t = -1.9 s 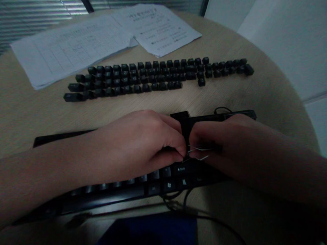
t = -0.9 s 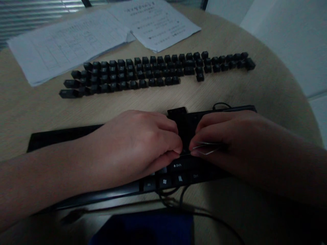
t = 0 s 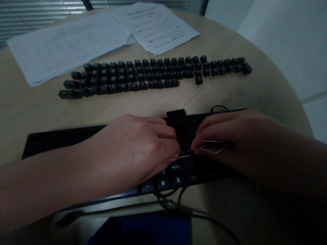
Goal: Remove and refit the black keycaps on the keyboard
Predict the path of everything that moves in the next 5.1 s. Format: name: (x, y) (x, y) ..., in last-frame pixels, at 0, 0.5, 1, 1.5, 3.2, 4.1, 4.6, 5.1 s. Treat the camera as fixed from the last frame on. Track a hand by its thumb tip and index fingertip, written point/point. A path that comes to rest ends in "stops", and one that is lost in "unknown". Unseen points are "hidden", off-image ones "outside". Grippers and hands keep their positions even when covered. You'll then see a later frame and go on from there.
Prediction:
wire keycap puller with black handle: (225, 146) (216, 155) (215, 152) (212, 151) (224, 147) (219, 171) (216, 169) (226, 168)
left hand: (176, 156)/(175, 163) (176, 152)/(171, 162) (178, 150)/(171, 160) (177, 150)/(171, 159) (172, 151)/(172, 164) (164, 157)/(173, 164) (157, 159)/(175, 170) (158, 161)/(173, 169)
right hand: (197, 147)/(195, 159) (198, 151)/(196, 164) (197, 149)/(198, 160) (194, 148)/(196, 158) (202, 146)/(196, 158) (206, 155)/(195, 166) (207, 154)/(198, 167) (208, 153)/(192, 161)

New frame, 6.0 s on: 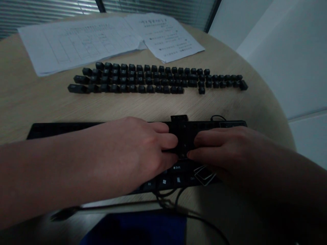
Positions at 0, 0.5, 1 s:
wire keycap puller with black handle: (208, 174) (218, 176) (219, 178)
right hand: (203, 156)/(192, 165) (207, 158)/(197, 170) (209, 158)/(192, 167)

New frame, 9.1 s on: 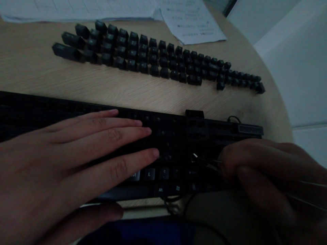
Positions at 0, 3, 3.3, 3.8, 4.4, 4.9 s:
wire keycap puller with black handle: (248, 170) hidden (288, 127) outside hidden hidden

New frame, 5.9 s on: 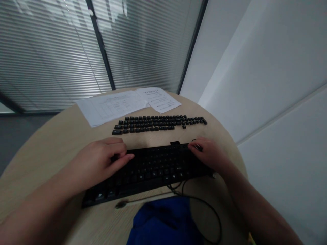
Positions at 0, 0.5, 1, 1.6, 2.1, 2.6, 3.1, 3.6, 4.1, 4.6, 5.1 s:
large black keycap: (175, 143) (175, 143) (174, 142) (173, 136) (166, 156) (159, 155) (156, 146) (160, 149) (187, 125) (178, 126) (180, 125)
left hand: (131, 155)/(118, 164) (132, 156)/(122, 161) (135, 144)/(126, 152) (146, 150)/(151, 143) (159, 159)/(163, 153) (155, 155)/(162, 151) (149, 149)/(157, 146) (154, 153)/(159, 148) (153, 152)/(154, 152) (150, 149)/(150, 151) (147, 147)/(147, 150)
right hand: (190, 147)/(189, 151) (188, 146)/(184, 146) (176, 141)/(173, 142) (172, 134)/(172, 137) (165, 157)/(168, 158) (166, 164)/(166, 150) (154, 154)/(158, 136) (161, 153)/(162, 146) (187, 129)/(186, 127) (180, 128)/(179, 126) (194, 112)/(192, 114)

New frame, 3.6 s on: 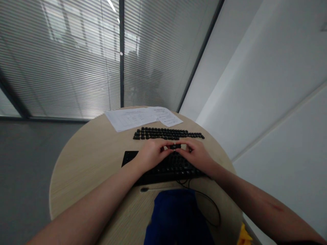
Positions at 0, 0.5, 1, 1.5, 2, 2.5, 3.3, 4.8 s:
wire keycap puller with black handle: hidden hidden hidden hidden (214, 140) (210, 132) (221, 151) (216, 153)
large black keycap: (175, 146) (190, 136) (182, 137) stops
left hand: (170, 150)/(174, 147) (169, 151)/(168, 152) (167, 147)/(165, 150) (165, 146)/(163, 150) (154, 138)/(143, 143) (157, 148)/(151, 150) (159, 159)/(161, 150) (159, 159)/(161, 151)
right hand: (176, 150)/(175, 146) (190, 140)/(189, 139) (184, 139)/(183, 137) (196, 126)/(194, 128) (218, 127)/(209, 134) (212, 132)/(209, 130) (221, 145)/(217, 150) (209, 150)/(210, 155)

